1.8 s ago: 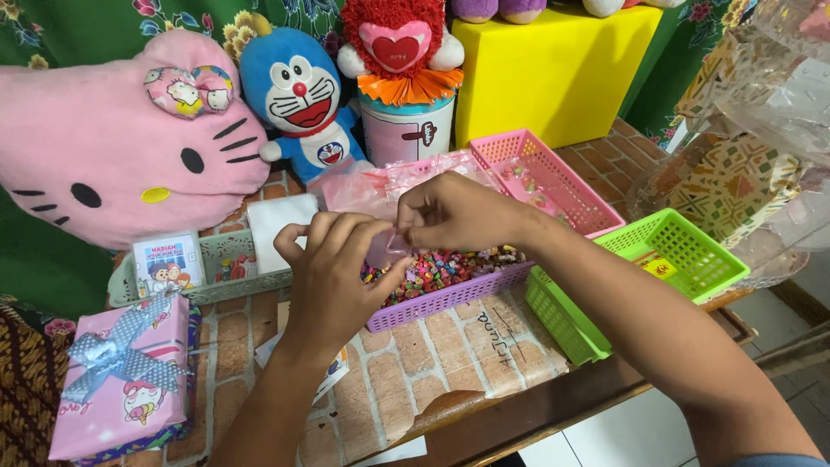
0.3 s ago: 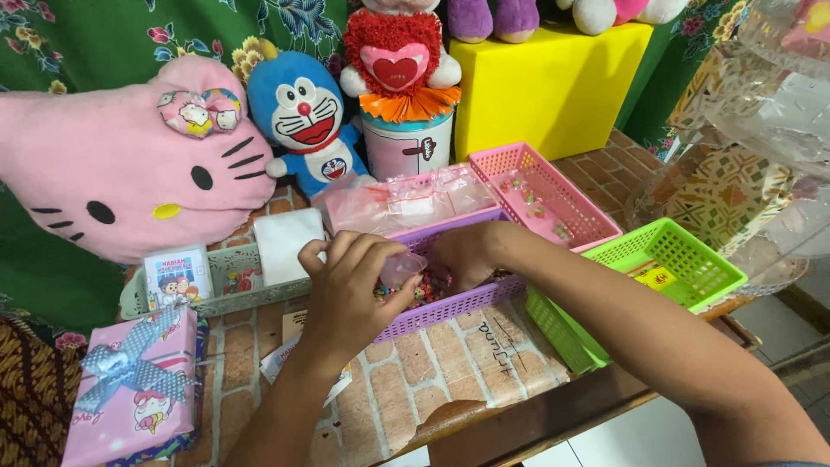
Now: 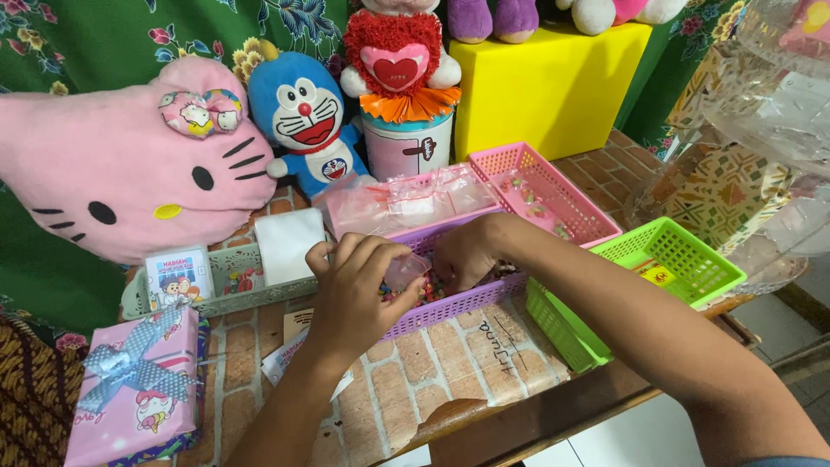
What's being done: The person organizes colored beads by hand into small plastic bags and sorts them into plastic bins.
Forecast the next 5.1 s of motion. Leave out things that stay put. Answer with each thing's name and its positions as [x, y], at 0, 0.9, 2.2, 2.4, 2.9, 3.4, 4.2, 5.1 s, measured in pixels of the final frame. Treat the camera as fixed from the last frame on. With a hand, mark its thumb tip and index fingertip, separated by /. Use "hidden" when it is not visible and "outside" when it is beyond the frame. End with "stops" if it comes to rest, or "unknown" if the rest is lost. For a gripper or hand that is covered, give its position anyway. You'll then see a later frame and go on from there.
right hand: [453, 300]/[459, 285] [421, 262]/[413, 259] [415, 269]/[405, 259] [415, 268]/[403, 257] [407, 263]/[394, 252] [439, 254]/[433, 250] [447, 280]/[449, 270] [423, 272]/[434, 264]

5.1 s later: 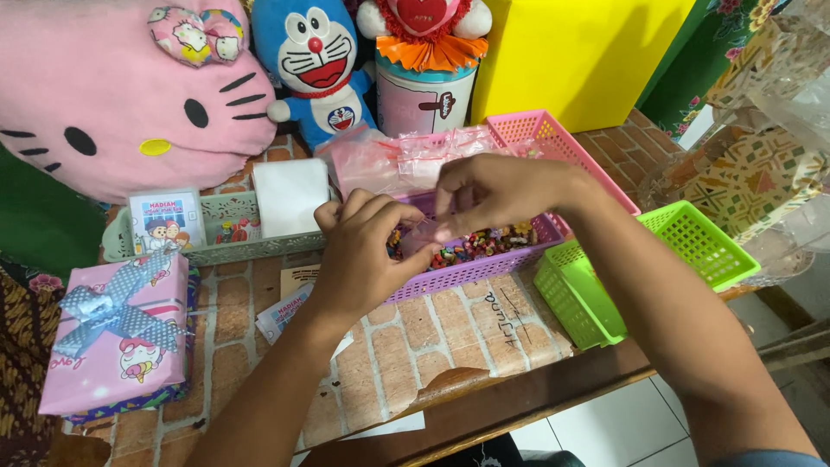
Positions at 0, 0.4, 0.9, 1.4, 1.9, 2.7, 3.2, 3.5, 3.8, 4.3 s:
small clear zip bag: [419, 239] [415, 247] [418, 234] [425, 233] [421, 218] [560, 146] hidden hidden hidden hidden
left hand: [433, 250]/[419, 224] [432, 244]/[398, 235] [413, 225]/[407, 228] [415, 216]/[406, 224] [415, 208]/[408, 207] [400, 212]/[396, 204] [406, 216]/[401, 205] [404, 213]/[400, 206] [404, 218]/[400, 216] [410, 225]/[404, 222]
right hand: [440, 237]/[450, 230] [436, 247]/[424, 243] [432, 221]/[424, 221] [426, 207]/[436, 206] [437, 198]/[438, 196] [561, 132]/[565, 136] [533, 187]/[526, 175] [540, 189]/[533, 179] [532, 180]/[535, 164] [520, 176]/[516, 178]

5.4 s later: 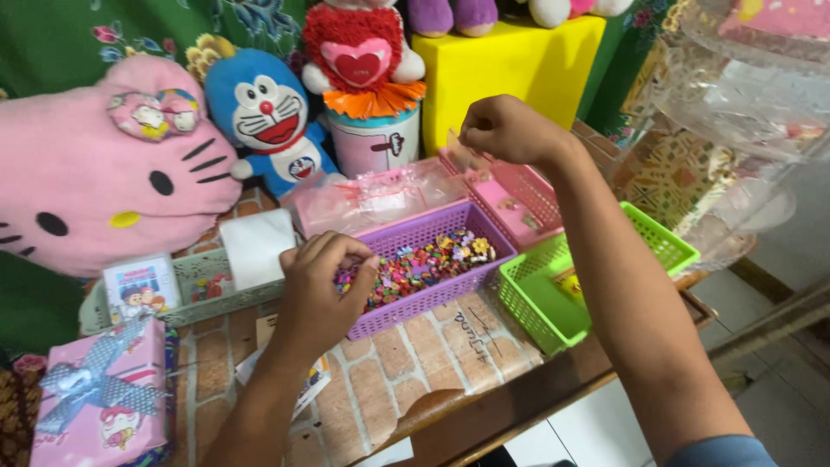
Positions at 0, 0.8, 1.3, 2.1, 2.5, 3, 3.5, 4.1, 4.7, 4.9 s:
bunch of small clear bead bags: [467, 158] [376, 241] [356, 228] [367, 285] [359, 272] [343, 267] [336, 263] [314, 254] [293, 254] [293, 254]
small clear bags with beads: [495, 189] [495, 189] [495, 189] [495, 189] hidden hidden hidden [397, 183] [352, 242] [348, 250]
left hand: [376, 261]/[371, 259] [352, 242]/[365, 238] [356, 244]/[346, 254] [388, 274]/[392, 249] [366, 255]/[398, 255] [347, 248]/[376, 247] [342, 243]/[368, 238] [343, 241]/[350, 233] [346, 234]/[335, 237] [351, 233]/[336, 241]
right hand: [466, 139]/[469, 141] [403, 239]/[371, 208] [386, 214]/[374, 207] [372, 256]/[355, 262] [433, 158]/[421, 157] [485, 175]/[474, 183] [474, 194]/[478, 192] [417, 173]/[394, 172] [356, 235]/[339, 247] [346, 242]/[335, 229]

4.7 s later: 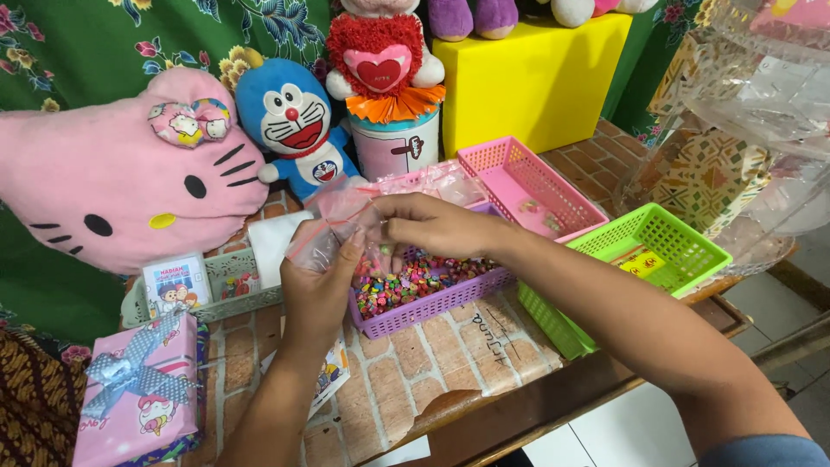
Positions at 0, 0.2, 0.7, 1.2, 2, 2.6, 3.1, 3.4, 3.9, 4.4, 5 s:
bunch of small clear bead bags: [315, 249] [315, 249] [320, 247] [350, 256] [367, 276] [383, 236] [499, 151] [502, 165] [501, 163] [483, 162] [477, 165]
small clear bags with beads: [370, 236] [365, 244] [373, 259] [379, 269] [385, 289] [388, 244] [502, 157] [505, 170] [503, 167] [488, 165] [482, 168]
left hand: [366, 230]/[356, 234] [371, 230]/[356, 237] [341, 236]/[347, 234] [380, 252]/[385, 240] [400, 293]/[401, 259] [404, 270]/[387, 223] [365, 249]/[349, 211] [365, 248]/[346, 216] [368, 251]/[357, 225] [361, 248]/[359, 231] [359, 251]/[359, 234]
right hand: [375, 232]/[359, 244] [366, 238]/[356, 226] [368, 230]/[364, 226] [365, 237]/[364, 231] [361, 276]/[359, 267] [388, 219]/[383, 215] [499, 135]/[499, 137] [496, 148]/[499, 148] [494, 148]/[499, 143] [486, 151]/[493, 157] [461, 142]/[482, 146]

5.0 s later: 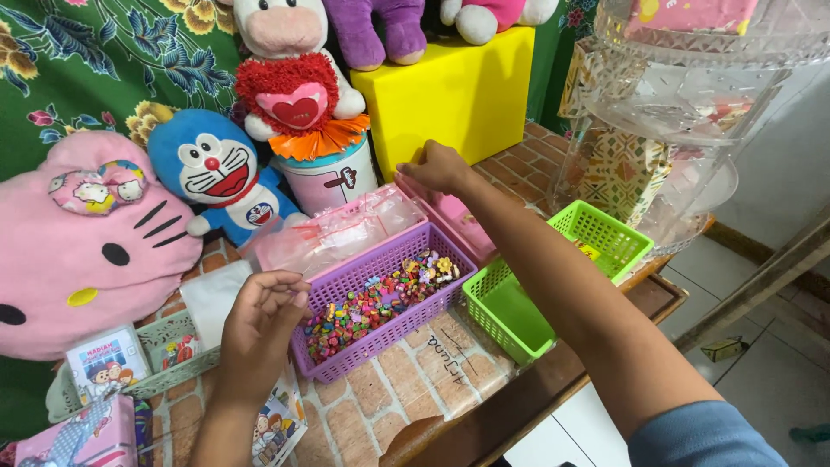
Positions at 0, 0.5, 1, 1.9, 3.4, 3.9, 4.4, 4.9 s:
left hand: [301, 298]/[301, 280] [301, 296]/[302, 280] [303, 295]/[305, 280] [307, 298]/[305, 282] [310, 301]/[314, 294] stops
right hand: [398, 166]/[420, 166] [414, 168]/[420, 173] [430, 195]/[418, 161] [417, 201]/[418, 160] [421, 180]/[421, 157] [416, 190]/[415, 158] [422, 193]/[423, 173] [424, 191]/[426, 176]

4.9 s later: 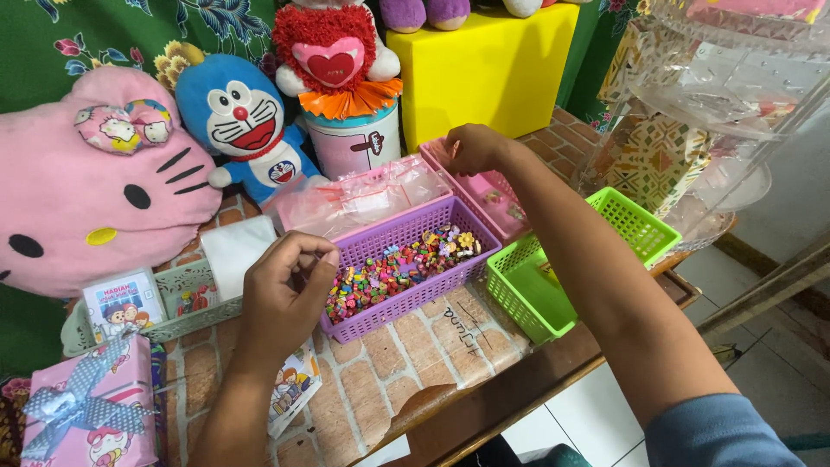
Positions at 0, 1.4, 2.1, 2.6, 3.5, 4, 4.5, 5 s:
small clear bag with beads: [493, 197] [493, 197] [486, 183] [455, 153] [465, 167] [437, 157] [441, 160] [453, 163]
left hand: [332, 255]/[339, 254] [333, 256]/[340, 262] [336, 258]/[342, 264] [338, 258]/[343, 268] [343, 260]/[346, 271] stops
right hand: [444, 167]/[446, 152] [447, 158]/[448, 151] [495, 184]/[486, 192] [458, 144]/[457, 145] [469, 164]/[472, 168] [430, 136]/[437, 150] [427, 145]/[436, 154] [438, 142]/[457, 149]

